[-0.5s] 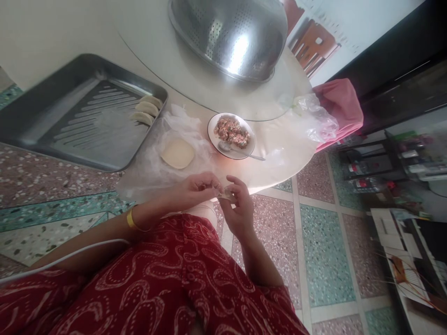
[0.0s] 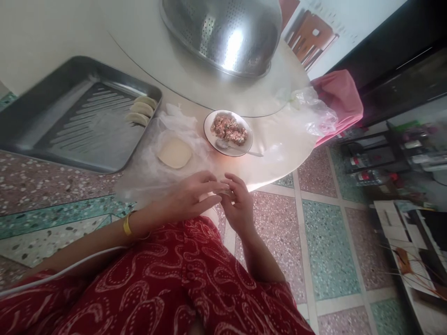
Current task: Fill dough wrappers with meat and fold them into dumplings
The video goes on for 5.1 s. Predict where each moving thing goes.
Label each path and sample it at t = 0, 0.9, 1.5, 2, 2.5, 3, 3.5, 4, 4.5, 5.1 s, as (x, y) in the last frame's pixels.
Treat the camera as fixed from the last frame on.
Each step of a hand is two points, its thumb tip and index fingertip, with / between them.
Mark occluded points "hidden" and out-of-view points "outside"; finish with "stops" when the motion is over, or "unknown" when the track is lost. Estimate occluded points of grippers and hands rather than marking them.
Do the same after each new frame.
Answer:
pale dough dumpling with meat filling: (221, 190) (220, 189) (219, 193) (218, 185) (220, 176) (220, 178) (219, 178) (221, 179) (217, 180) (211, 180)
left hand: (218, 198)/(228, 189) (215, 189)/(212, 192) (217, 195)/(223, 192) (219, 184)/(224, 178) (214, 172)/(218, 170) (215, 180)/(216, 175) (215, 178)/(218, 174) (217, 182)/(217, 180) (218, 184)/(216, 186) (216, 187)/(214, 178)
right hand: (221, 192)/(219, 184) (222, 193)/(217, 189) (218, 201)/(219, 176) unknown

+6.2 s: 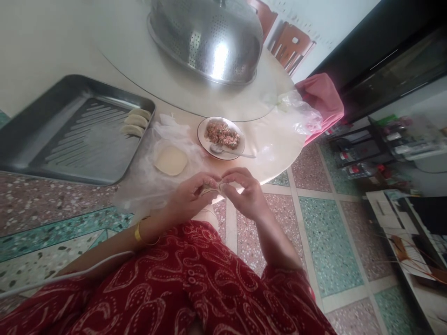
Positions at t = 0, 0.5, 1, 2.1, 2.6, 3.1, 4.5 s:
pale dough dumpling with meat filling: (215, 188) (214, 187) (218, 185) (228, 205) (234, 210) (236, 211) (231, 206)
left hand: (217, 193)/(216, 191) (217, 191)/(212, 188) (214, 184)/(214, 182) (231, 204)/(234, 206) (237, 212)/(239, 211) unknown
right hand: (222, 185)/(220, 188) (220, 186)/(213, 188) (225, 191)/(225, 177) (251, 173)/(225, 164) (250, 177)/(225, 165) (251, 178)/(226, 169) (252, 182)/(228, 170)

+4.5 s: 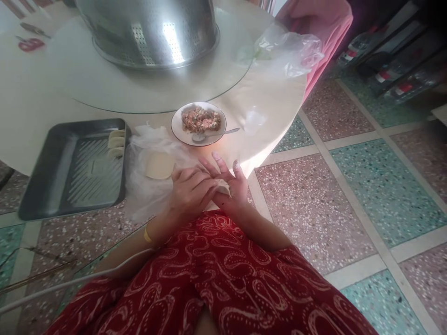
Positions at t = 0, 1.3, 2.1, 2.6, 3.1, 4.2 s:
left hand: (216, 186)/(217, 185) (210, 183)/(207, 187) (207, 182)/(210, 181) (210, 182)/(213, 180) (212, 182)/(213, 183) (215, 187)/(215, 186)
right hand: (236, 158)/(207, 155) (245, 160)/(226, 148) (244, 161)/(225, 148) unknown

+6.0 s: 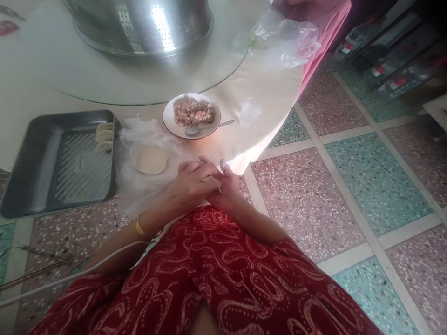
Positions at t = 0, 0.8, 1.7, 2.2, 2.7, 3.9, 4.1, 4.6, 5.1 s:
left hand: (219, 186)/(218, 188) (223, 189)/(223, 187) (217, 187)/(221, 183) (220, 189)/(222, 184) (216, 187)/(218, 187) (220, 187)/(221, 190) (221, 188)/(223, 189) (211, 182)/(212, 182) (209, 181)/(208, 184)

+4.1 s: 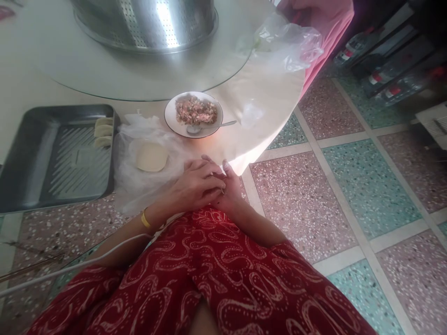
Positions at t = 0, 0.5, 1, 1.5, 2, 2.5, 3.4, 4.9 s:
pale dough dumpling with meat filling: (219, 189) (217, 188) (216, 186) (216, 186) (217, 187) (218, 187) (214, 183) (208, 185)
left hand: (221, 188)/(224, 190) (212, 182)/(213, 182) (210, 181)/(209, 184) (211, 181)/(210, 183) (214, 182)/(215, 184) (218, 184)/(218, 186) (206, 179)/(204, 183) (199, 187)/(207, 178)

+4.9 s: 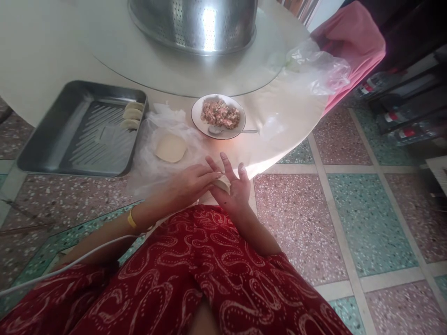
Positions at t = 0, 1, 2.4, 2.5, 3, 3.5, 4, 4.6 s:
pale dough dumpling with meat filling: (221, 185) (186, 170) (129, 134) stops
left hand: (213, 185)/(223, 178) (186, 175)/(196, 167) (129, 137)/(131, 136) (128, 137)/(130, 136) (129, 140)/(132, 136) (122, 143)/(111, 143) (132, 139)/(132, 142) (171, 161)/(170, 161)
right hand: (239, 164)/(221, 153) (209, 153)/(190, 143) (237, 141)/(218, 130) (237, 141)/(218, 130) (238, 143)/(220, 131) (229, 150)/(214, 138) (200, 165)/(195, 153) (188, 173)/(186, 173)

